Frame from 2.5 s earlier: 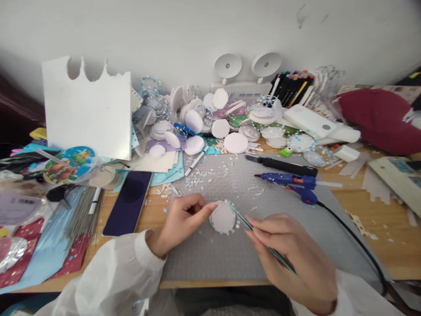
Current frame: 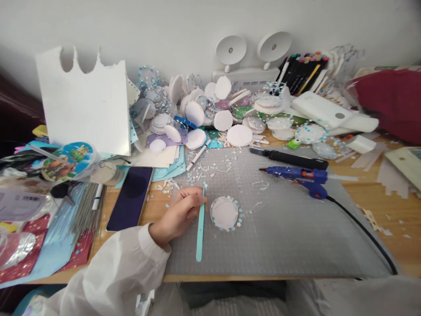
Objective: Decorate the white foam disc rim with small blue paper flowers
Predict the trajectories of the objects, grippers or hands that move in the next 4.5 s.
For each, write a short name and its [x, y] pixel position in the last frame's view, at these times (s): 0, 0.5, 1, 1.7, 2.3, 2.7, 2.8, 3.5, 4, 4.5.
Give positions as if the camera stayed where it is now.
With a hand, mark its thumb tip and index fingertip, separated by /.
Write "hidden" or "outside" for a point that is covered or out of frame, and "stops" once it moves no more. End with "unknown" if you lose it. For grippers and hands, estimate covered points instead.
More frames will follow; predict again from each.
blue hot glue gun: [299, 176] [299, 176] [299, 176] [273, 160] [258, 180] [256, 181] [256, 181] [257, 182] [276, 166] [273, 164]
small blue paper flower: [205, 185] [205, 186] [208, 190] [214, 195] [217, 197] stops
left hand: [207, 200]/[189, 212] [206, 200]/[189, 213] [208, 202]/[195, 212] [213, 208]/[199, 216] [217, 210]/[198, 216] [217, 211]/[199, 217] [217, 210]/[198, 217] [217, 210]/[200, 218] [217, 210]/[201, 217] [217, 212]/[197, 217]

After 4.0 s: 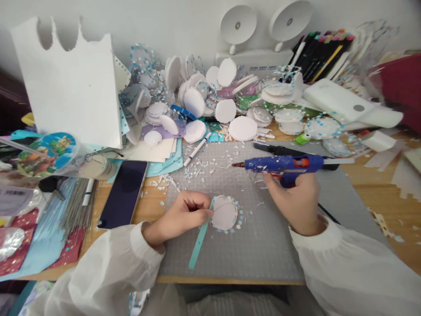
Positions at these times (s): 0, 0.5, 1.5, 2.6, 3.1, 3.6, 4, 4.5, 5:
teal tweezers: [201, 235] [201, 236] [205, 236] [267, 175] [255, 183] [250, 184] stops
small blue paper flower: [214, 198] [213, 199] [210, 193] [232, 185] [225, 196] [221, 199] [221, 199] [223, 200] hidden
left hand: [214, 212]/[196, 219] [214, 214]/[192, 219] [211, 207]/[190, 217] [215, 202]/[209, 212] [214, 202]/[209, 214] stops
right hand: [266, 172]/[277, 178] [273, 168]/[279, 165] unknown

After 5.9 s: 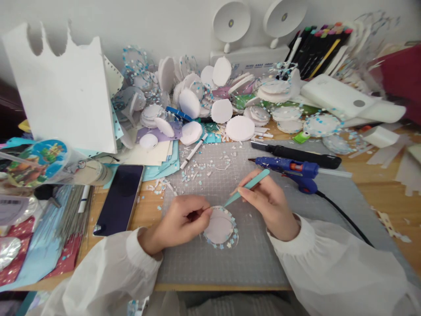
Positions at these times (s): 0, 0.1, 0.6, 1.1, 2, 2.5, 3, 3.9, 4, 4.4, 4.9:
teal tweezers: [247, 188] [247, 188] [252, 180] [252, 188] [212, 172] [208, 165] [230, 172] [216, 168] [222, 170] [247, 180] [243, 189]
white foam disc with blue flower rim: [220, 227] [220, 227] [219, 228] [222, 230] [224, 235] stops
small blue paper flower: hidden hidden hidden hidden hidden hidden hidden hidden hidden [212, 183] [208, 196]
left hand: [210, 211]/[205, 222] [210, 212]/[205, 223] [210, 213]/[205, 224] [212, 215]/[205, 227] [210, 221]/[204, 233] [209, 227]/[205, 237] [214, 223]/[203, 236] [215, 224]/[200, 235] [214, 224]/[202, 236] [212, 208]/[203, 220] [209, 199]/[208, 199]
right hand: [240, 187]/[242, 188] [240, 187]/[242, 187] [240, 185]/[245, 180] [241, 189]/[247, 190] [199, 175]/[203, 177] [199, 167]/[202, 169] [219, 173]/[224, 174] [205, 169]/[209, 171] [211, 172]/[215, 174] [242, 183]/[250, 184] [236, 190]/[247, 192]

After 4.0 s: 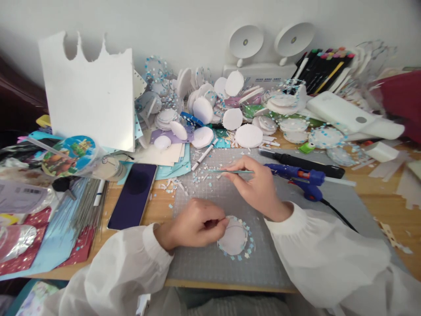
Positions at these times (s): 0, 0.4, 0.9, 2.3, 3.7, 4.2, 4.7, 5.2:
teal tweezers: [236, 172] [259, 182] [256, 190] [265, 186] [269, 197] [263, 198] [262, 196] [269, 193]
small blue paper flower: hidden [226, 183] [222, 195] [217, 192] [225, 203] [224, 203] [226, 202] [232, 198]
left hand: [226, 223]/[214, 233] [225, 207]/[216, 218] [223, 198]/[221, 198] [216, 194]/[220, 202] [223, 203]/[227, 209] [224, 205]/[226, 212] [227, 204]/[226, 212] [228, 206]/[229, 213]
right hand: [225, 173]/[229, 175] [254, 185]/[261, 186] [250, 191]/[259, 193] [257, 188]/[265, 188] [262, 194]/[276, 195] [255, 195]/[268, 194] [254, 194]/[267, 196] [263, 190]/[279, 193]

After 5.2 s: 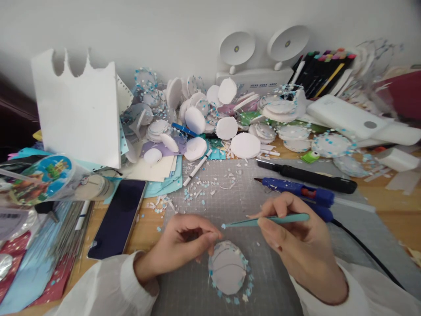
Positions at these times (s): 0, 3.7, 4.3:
teal tweezers: [268, 221] [191, 243] hidden
blue hot glue gun: [299, 190] [299, 190] [307, 181]
left hand: [219, 236]/[222, 243] [201, 203]/[202, 226] [212, 207]/[212, 224]

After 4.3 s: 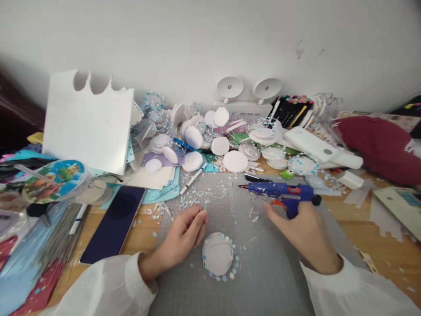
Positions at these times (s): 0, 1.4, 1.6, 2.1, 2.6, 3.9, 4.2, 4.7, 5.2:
teal tweezers: hidden [212, 220] [212, 219] [212, 220] [212, 219] [194, 244] [192, 246] [199, 253] [267, 207]
blue hot glue gun: [282, 191] [253, 202] [254, 202] [253, 202] [253, 204] [300, 223] stops
small blue paper flower: hidden [216, 214] [216, 214] [216, 214] [216, 214] [210, 211] [208, 211] [203, 208] [228, 207]
left hand: [208, 211]/[207, 227] [212, 224]/[210, 242] [212, 223]/[209, 241] [212, 224]/[210, 242] [212, 224]/[210, 241] [209, 218]/[207, 238] [206, 218]/[205, 238] [204, 216]/[190, 241] [205, 219]/[205, 241]
right hand: [266, 202]/[279, 204] [254, 217]/[266, 233] stops

